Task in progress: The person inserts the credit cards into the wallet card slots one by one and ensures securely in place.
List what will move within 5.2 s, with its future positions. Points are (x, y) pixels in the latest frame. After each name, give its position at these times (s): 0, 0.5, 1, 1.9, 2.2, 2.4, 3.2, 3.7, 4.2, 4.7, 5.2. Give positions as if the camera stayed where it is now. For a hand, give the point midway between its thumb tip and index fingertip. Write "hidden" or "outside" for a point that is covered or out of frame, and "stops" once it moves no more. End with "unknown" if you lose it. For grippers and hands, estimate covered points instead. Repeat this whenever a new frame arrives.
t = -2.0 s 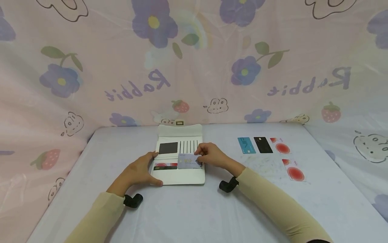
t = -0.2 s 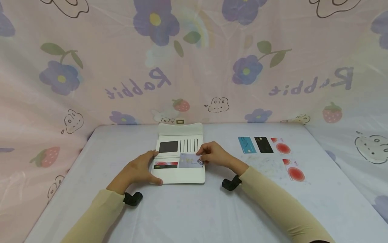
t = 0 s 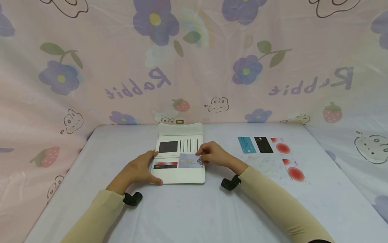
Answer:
right hand: (200, 159) (199, 160) (199, 161) (197, 164) (193, 165) (192, 165) (192, 167) (192, 167) (204, 160) (224, 156) (243, 156)

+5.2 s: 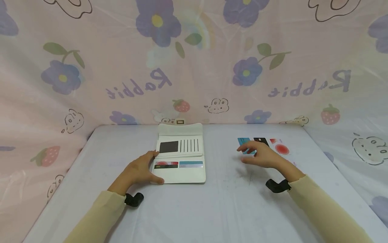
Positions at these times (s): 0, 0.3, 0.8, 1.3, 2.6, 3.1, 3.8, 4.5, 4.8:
white card with red circle: (293, 171) (293, 171) (293, 171) (293, 171) (292, 167) (290, 168) (269, 158) (253, 156) (242, 154)
right hand: (243, 157) (256, 160) (274, 165) (286, 169) (290, 163) (292, 161) (277, 152) (258, 149) (247, 146)

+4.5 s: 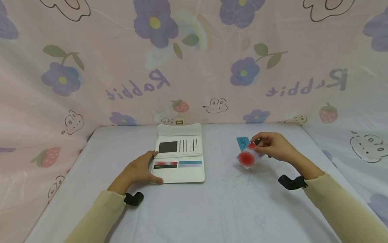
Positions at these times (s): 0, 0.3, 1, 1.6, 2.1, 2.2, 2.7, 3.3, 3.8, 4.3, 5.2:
white card with red circle: (250, 155) (239, 153) (204, 146) (192, 143) (190, 145) (190, 145) (190, 145) (190, 146) (190, 146) (183, 145) (175, 146)
right hand: (256, 148) (245, 146) (212, 139) (201, 139) (198, 142) (198, 143) (196, 143) (199, 147) (197, 146) (192, 147) (184, 147)

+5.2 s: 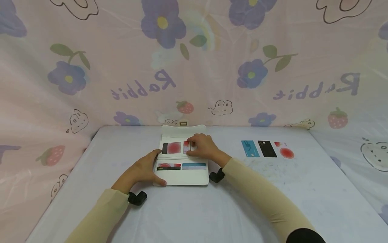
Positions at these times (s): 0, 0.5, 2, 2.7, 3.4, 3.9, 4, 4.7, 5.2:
right hand: (188, 148) (186, 150) (187, 147) (199, 145) (216, 145) (230, 146) (233, 146) (245, 149) (246, 150)

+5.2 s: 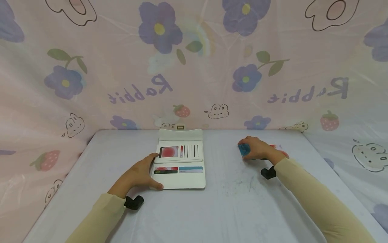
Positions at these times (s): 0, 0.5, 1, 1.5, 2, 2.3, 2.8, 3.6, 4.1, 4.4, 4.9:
teal blue credit card: (245, 150) (244, 150) (243, 149) (244, 149) (248, 150) (249, 150) (243, 149) (223, 150) (213, 149) (207, 147) (198, 146)
right hand: (242, 152) (243, 152) (242, 152) (243, 150) (248, 143) (248, 142) (241, 141) (226, 141) (219, 141) (214, 141) (206, 143)

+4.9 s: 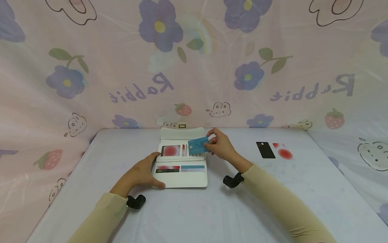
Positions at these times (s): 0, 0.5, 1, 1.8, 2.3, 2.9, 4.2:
right hand: (208, 142) (205, 143) (204, 145) (206, 148) (205, 149) (206, 146) (204, 150)

